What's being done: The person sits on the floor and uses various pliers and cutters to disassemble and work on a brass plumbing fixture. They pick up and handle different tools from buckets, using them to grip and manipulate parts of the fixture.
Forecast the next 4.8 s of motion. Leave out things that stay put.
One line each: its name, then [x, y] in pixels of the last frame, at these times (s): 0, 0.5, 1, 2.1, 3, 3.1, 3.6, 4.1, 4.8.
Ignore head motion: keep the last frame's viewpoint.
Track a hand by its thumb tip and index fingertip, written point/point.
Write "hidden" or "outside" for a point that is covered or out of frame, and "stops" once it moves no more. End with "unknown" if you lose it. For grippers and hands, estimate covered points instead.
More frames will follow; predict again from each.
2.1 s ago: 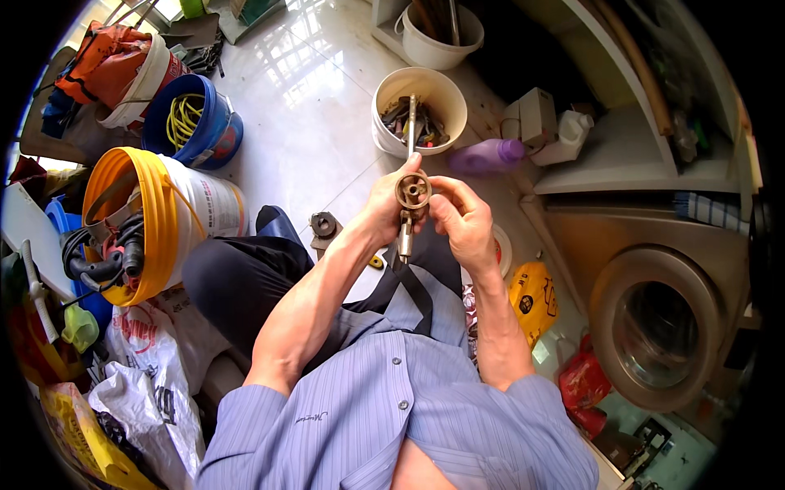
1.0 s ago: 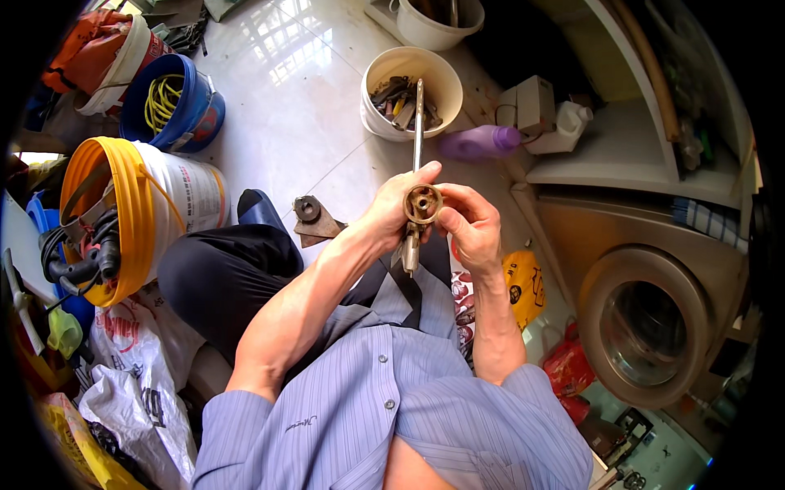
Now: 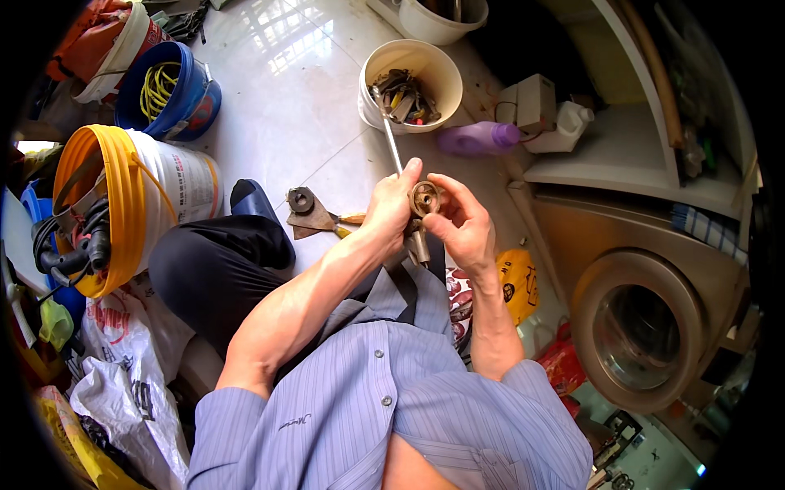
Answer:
brass fixture with long metal rod: [421, 203] [442, 202] [442, 203] [416, 190] [411, 169] [411, 169] [418, 169] [397, 177] [411, 180]
left hand: [414, 158]/[426, 184] [438, 190]/[443, 189] [439, 201]/[441, 188] [422, 188]/[417, 180] [416, 177]/[408, 162] [414, 175]/[406, 160] [411, 167]/[412, 165] [392, 155]/[412, 170] [399, 168]/[413, 179]
right hand: [423, 215]/[429, 181] [465, 196]/[454, 176] [467, 197]/[452, 177] [424, 195]/[428, 169] [415, 217]/[396, 213] [416, 214]/[398, 213] [410, 218]/[398, 213] [391, 237]/[406, 229] [386, 239]/[386, 231]

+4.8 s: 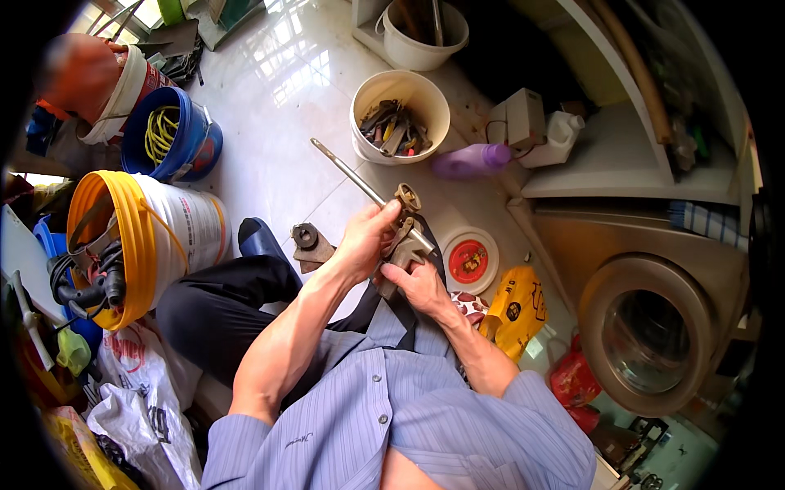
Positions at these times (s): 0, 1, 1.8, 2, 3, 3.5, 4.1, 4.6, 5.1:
brass fixture with long metal rod: [404, 211] [313, 151] [321, 159] [325, 160] [392, 216] [347, 172] [350, 180] [344, 171] [362, 200]
blue and yellow handled pliers: hidden hidden [428, 141] [431, 150] [408, 253] [453, 213] [420, 232] [422, 245] [428, 225]
left hand: [390, 201]/[406, 210] [315, 154]/[321, 165] [322, 163]/[335, 166] [328, 163]/[340, 168] [389, 228]/[401, 217] [356, 180]/[353, 173] [348, 192]/[345, 184] [344, 178]/[350, 176] [355, 204]/[375, 203]
right hand: [384, 270]/[384, 262] [414, 154]/[406, 148] [427, 143]/[424, 137] [441, 149]/[439, 141] [397, 285]/[380, 273] [425, 252]/[421, 231] [424, 267]/[415, 255] [425, 297]/[401, 265] [420, 285]/[395, 248]

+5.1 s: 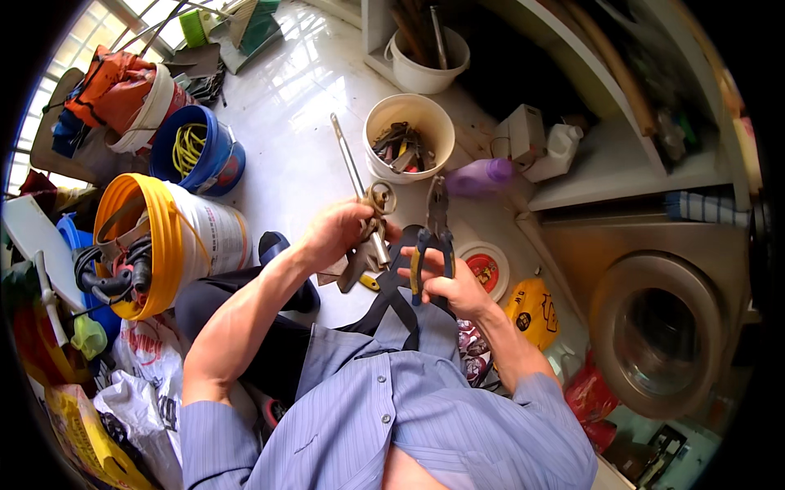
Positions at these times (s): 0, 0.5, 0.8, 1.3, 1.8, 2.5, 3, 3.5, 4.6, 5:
brass fixture with long metal rod: [374, 208] [388, 230] [390, 231] [378, 235] [365, 220] [375, 237] [376, 244] [373, 252] [361, 232] [360, 225]
blue and yellow handled pliers: [435, 233] [414, 226] [422, 233] [426, 225] [438, 246] [434, 250] [431, 263] [428, 262] [427, 236] [415, 234]
left hand: [367, 211]/[386, 212] [377, 232]/[399, 230] [376, 227]/[399, 226] [365, 238]/[388, 226] [360, 227]/[368, 217] [374, 246]/[372, 237] [374, 251]/[374, 244] [376, 236]/[376, 246] [370, 205]/[371, 232] [376, 213]/[370, 220]
right hand: [428, 288]/[405, 255] [397, 262]/[391, 269] [414, 279]/[398, 273] [448, 266]/[435, 255] [477, 279]/[473, 272] [465, 268]/[466, 254] [467, 278]/[461, 272] [458, 262]/[450, 256] [433, 267]/[426, 239] [417, 273]/[418, 239]

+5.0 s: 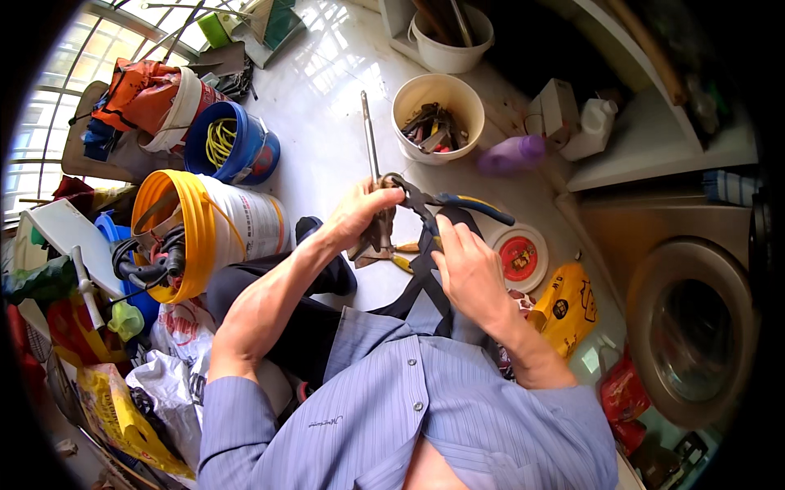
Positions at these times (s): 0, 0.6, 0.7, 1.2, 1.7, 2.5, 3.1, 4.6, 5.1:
brass fixture with long metal rod: [384, 206] [394, 193] [392, 190] [387, 186] [383, 177] [389, 176] [387, 170] [391, 180] [390, 185]
blue and yellow handled pliers: [438, 213] [454, 223] [460, 219] [459, 223] [444, 234] [441, 230] [466, 174] [488, 194] [469, 187]
left hand: [399, 194]/[395, 201] [404, 205]/[404, 199] [401, 205]/[401, 200] [396, 197]/[416, 178] [395, 180]/[410, 174] [402, 179]/[410, 180] [389, 176]/[414, 172] [414, 202]/[404, 164] [415, 205]/[395, 181]
right hand: [441, 253]/[441, 219] [463, 260]/[467, 229] [468, 254]/[472, 223] [493, 236]/[462, 238] [477, 241]/[450, 248] [475, 239]/[448, 242] [440, 197]/[452, 195] [483, 222]/[488, 196] [478, 224]/[472, 196]

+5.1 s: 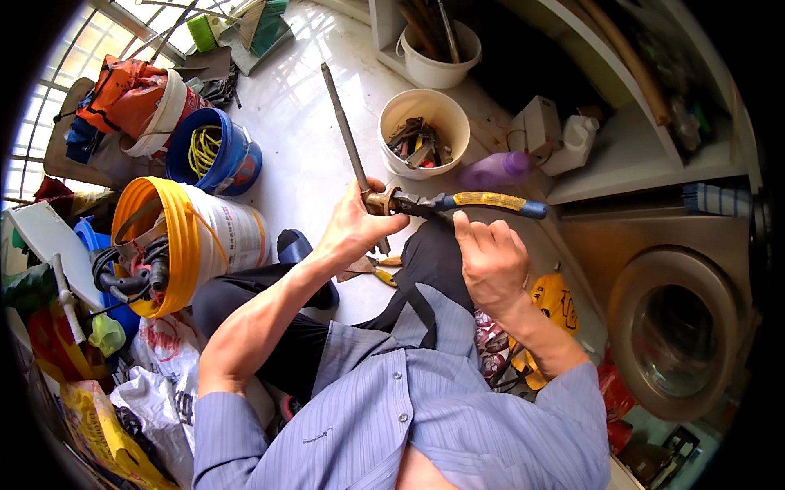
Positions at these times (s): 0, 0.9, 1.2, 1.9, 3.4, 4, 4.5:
brass fixture with long metal rod: [380, 201] [389, 216] [383, 212] [389, 211] [369, 215] [366, 227] [375, 231]
blue and yellow handled pliers: [460, 205] [457, 244] [442, 259] [441, 263] [433, 256] [404, 270] [393, 279]
left hand: [406, 222]/[385, 197] [405, 244]/[392, 197] [405, 238]/[385, 191] [404, 245]/[391, 199] [370, 178]/[401, 186] [369, 187]/[379, 211] [375, 188]/[385, 216]
right hand: [467, 241]/[463, 214] [436, 273]/[422, 265] [435, 255]/[424, 227] [442, 253]/[433, 224] [423, 253]/[419, 224] [419, 276]/[397, 252] [382, 306]/[379, 266]

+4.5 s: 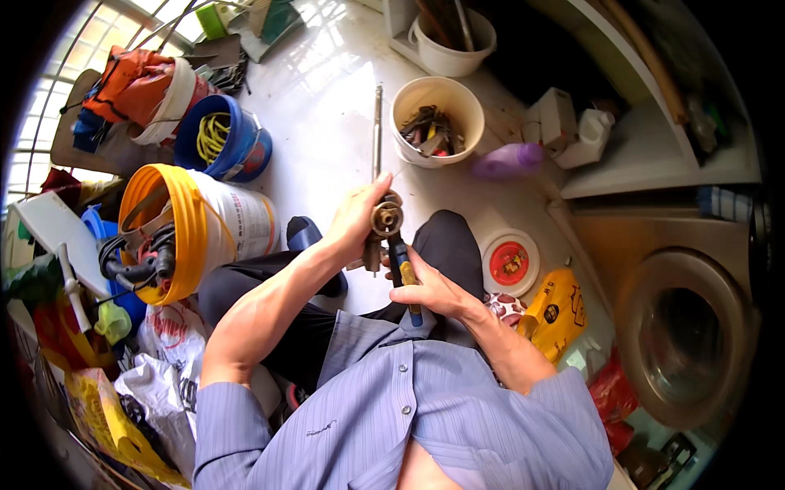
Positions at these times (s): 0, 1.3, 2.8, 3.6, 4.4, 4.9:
brass fixture with long metal rod: [385, 218] [362, 189] [351, 206] [354, 203] [370, 204] [377, 193]
blue and yellow handled pliers: [402, 267] [416, 240] hidden [435, 123] stops
red handled pliers: hidden hidden [439, 158] [459, 129] [416, 196] [415, 170]
left hand: [386, 173]/[395, 203] [344, 149]/[367, 174] [339, 170]/[365, 187] [343, 167]/[366, 186] [355, 160]/[383, 189] [363, 156]/[377, 180]
right hand: [391, 294]/[389, 253] [413, 277]/[399, 251] [452, 151]/[443, 155] [490, 136]/[483, 132] [479, 210]/[474, 197] [444, 177]/[456, 137]

